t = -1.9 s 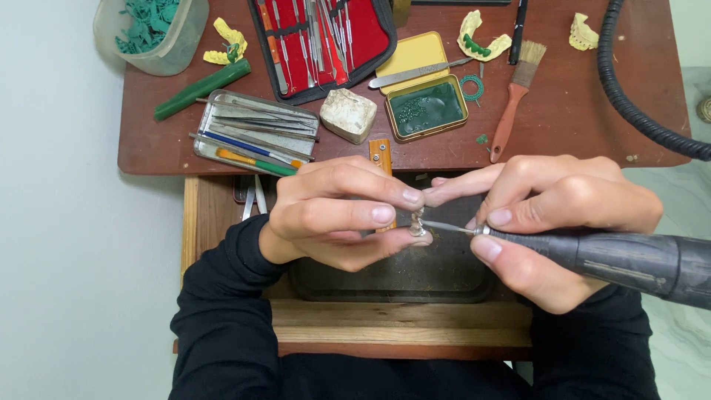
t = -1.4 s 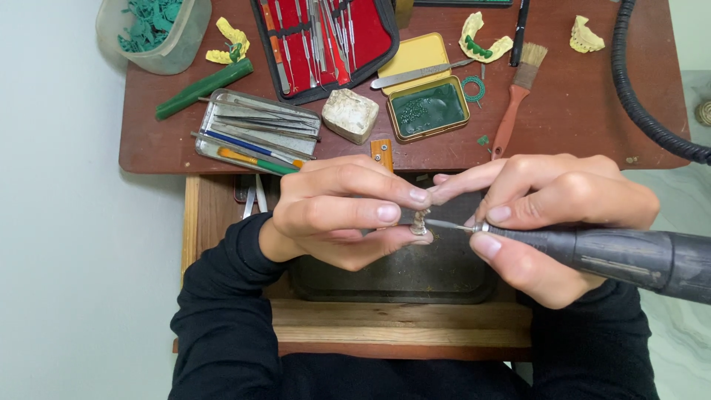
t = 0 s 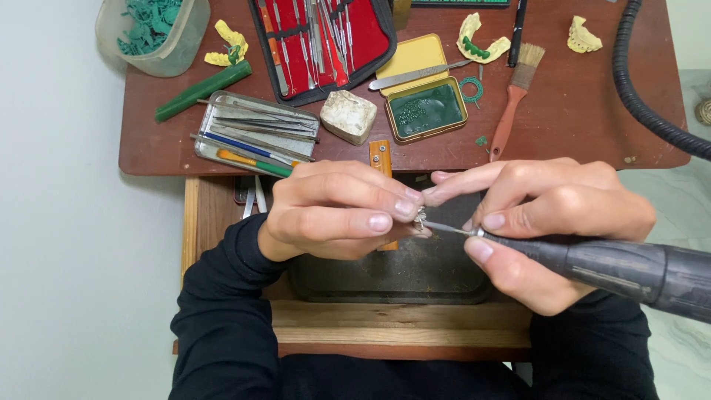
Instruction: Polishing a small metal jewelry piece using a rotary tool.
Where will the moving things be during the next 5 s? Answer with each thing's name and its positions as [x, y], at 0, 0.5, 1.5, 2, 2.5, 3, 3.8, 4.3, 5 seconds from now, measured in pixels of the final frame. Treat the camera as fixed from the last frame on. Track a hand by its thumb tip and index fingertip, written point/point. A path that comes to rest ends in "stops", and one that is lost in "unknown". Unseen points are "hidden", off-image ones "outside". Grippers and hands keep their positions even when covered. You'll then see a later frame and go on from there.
dark gray rotary tool: [585, 261] [600, 261] [582, 262] [594, 238] [586, 239] [583, 253] [598, 249] [587, 258] [581, 255]
right hand: [476, 247]/[505, 242] [499, 250]/[523, 236] [476, 248]/[502, 241] [487, 242]/[515, 229] [480, 240]/[505, 232] [476, 248]/[498, 239] [497, 246]/[521, 236] [482, 249]/[505, 239] [475, 246]/[498, 236]

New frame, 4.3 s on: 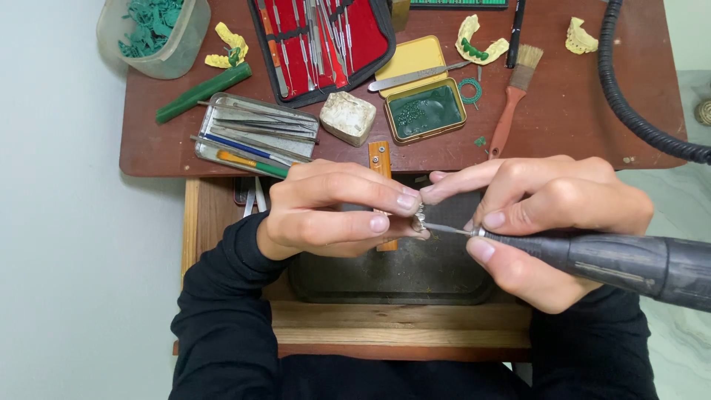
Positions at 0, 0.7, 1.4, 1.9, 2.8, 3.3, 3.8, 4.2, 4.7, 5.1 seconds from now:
dark gray rotary tool: [587, 257] [581, 254] [596, 255] [578, 261] [597, 249] [587, 248] [603, 252] [583, 258] [580, 260] [579, 262]
left hand: [416, 230]/[381, 223] [416, 225]/[377, 222] [405, 223]/[373, 225] [407, 222]/[374, 226] [413, 232]/[374, 230] [411, 230]/[372, 228] [412, 239]/[372, 217] stops
right hand: [481, 248]/[505, 239] [475, 245]/[498, 236] [495, 242]/[519, 232] [471, 247]/[497, 239] [494, 248]/[521, 231] [484, 245]/[505, 235] [502, 248]/[532, 227] [476, 245]/[503, 230] [469, 244]/[497, 234] [469, 245]/[496, 236]

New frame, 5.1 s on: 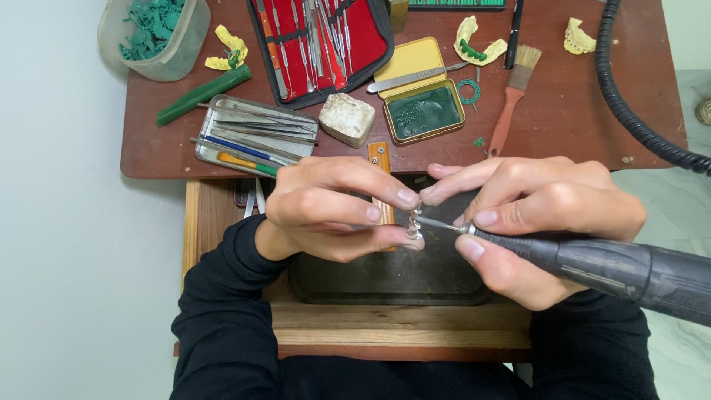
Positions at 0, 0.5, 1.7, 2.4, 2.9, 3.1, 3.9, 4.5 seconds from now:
dark gray rotary tool: [577, 260] [589, 253] [595, 243] [582, 246] [578, 250] [592, 245] [593, 248] [594, 252]
right hand: [467, 244]/[493, 234] [483, 244]/[507, 225] [490, 241]/[519, 220] [479, 240]/[499, 226] [474, 241]/[492, 229] [488, 246]/[511, 226] stops

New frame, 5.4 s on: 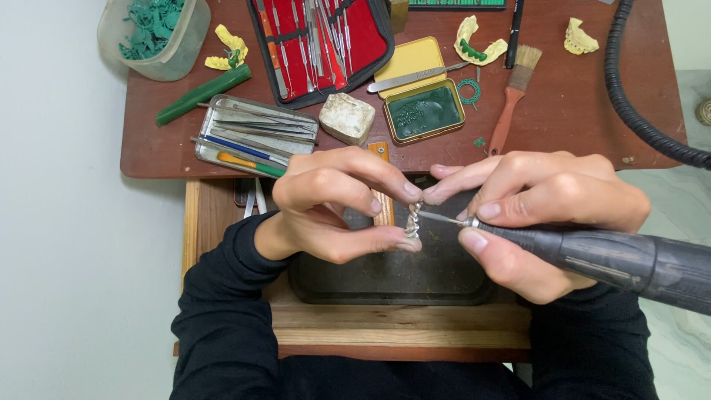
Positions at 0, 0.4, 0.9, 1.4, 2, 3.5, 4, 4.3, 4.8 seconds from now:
small silver dental grill: [413, 220] [413, 219] [411, 219] [409, 218] [411, 219] [414, 212] [414, 209] stops
left hand: [409, 242]/[372, 212] [409, 245]/[371, 211] [405, 246]/[369, 210] [403, 247]/[367, 204] [405, 247]/[369, 204] [406, 239]/[401, 216] [404, 235]/[401, 214] [405, 235]/[402, 214] [403, 233]/[398, 210]

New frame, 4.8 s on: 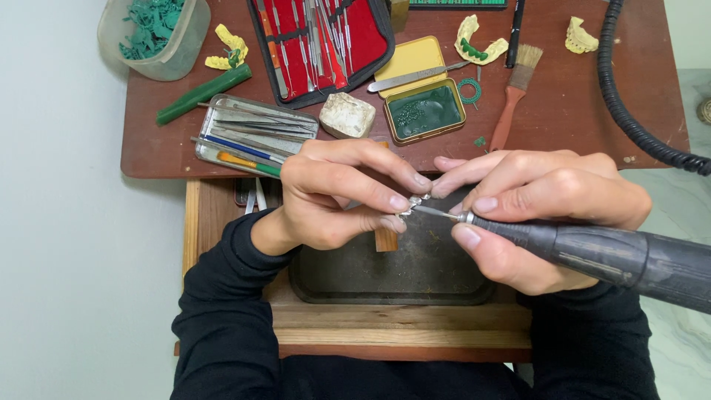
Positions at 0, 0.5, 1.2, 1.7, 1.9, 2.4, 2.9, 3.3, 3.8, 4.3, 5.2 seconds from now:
dark gray rotary tool: [574, 247] [576, 246] [573, 252] [588, 249] [576, 251] [577, 252] [586, 251] [596, 252] [577, 256] [595, 258] [585, 262]
left hand: [404, 232]/[399, 209] [405, 231]/[400, 211] [406, 227]/[400, 214] [406, 230]/[401, 206] [407, 231]/[402, 207] [407, 229]/[402, 205] [407, 227]/[402, 207] [407, 234]/[401, 210] [408, 228]/[401, 206] [394, 188]/[380, 158] [406, 221]/[405, 179]
right hand: [464, 237]/[496, 221] [465, 237]/[498, 221] [463, 239]/[497, 225] [480, 232]/[510, 210] [468, 232]/[497, 215] [471, 231]/[500, 220] [479, 229]/[505, 215] [493, 233]/[518, 211] [470, 232]/[499, 220] [493, 242]/[517, 219] [481, 242]/[502, 219]

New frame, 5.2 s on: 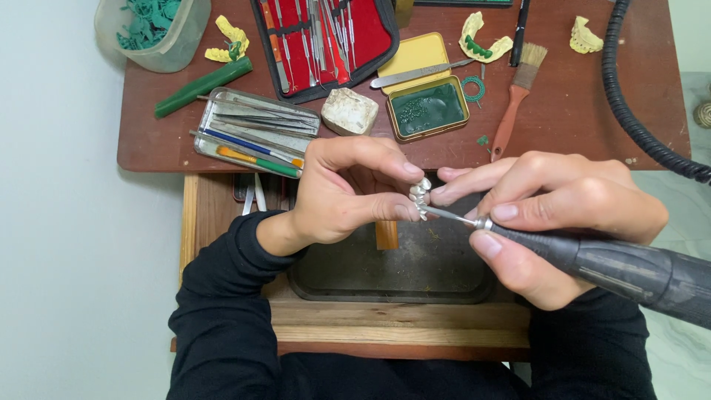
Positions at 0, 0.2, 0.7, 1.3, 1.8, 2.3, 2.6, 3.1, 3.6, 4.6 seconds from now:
small silver dental grill: [420, 197] [419, 196] [419, 197] [422, 202] [421, 206] [421, 208] [421, 207] [420, 207] [421, 210] [424, 212]
dark gray rotary tool: [591, 261] [586, 258] [592, 253] [600, 253] [594, 246] [594, 246] [594, 246] [595, 245] [606, 217] [606, 215]
left hand: [409, 218]/[408, 176] [410, 215]/[407, 175] [410, 216]/[409, 175] [411, 229]/[415, 181] [411, 231]/[414, 185] stops
right hand: [484, 240]/[508, 218] [478, 237]/[504, 219] [488, 237]/[511, 218] [494, 237]/[522, 219] [488, 236]/[514, 218] [487, 236]/[513, 219] [488, 236]/[516, 216] [490, 236]/[517, 218] [505, 225]/[530, 196] [503, 222]/[532, 195]

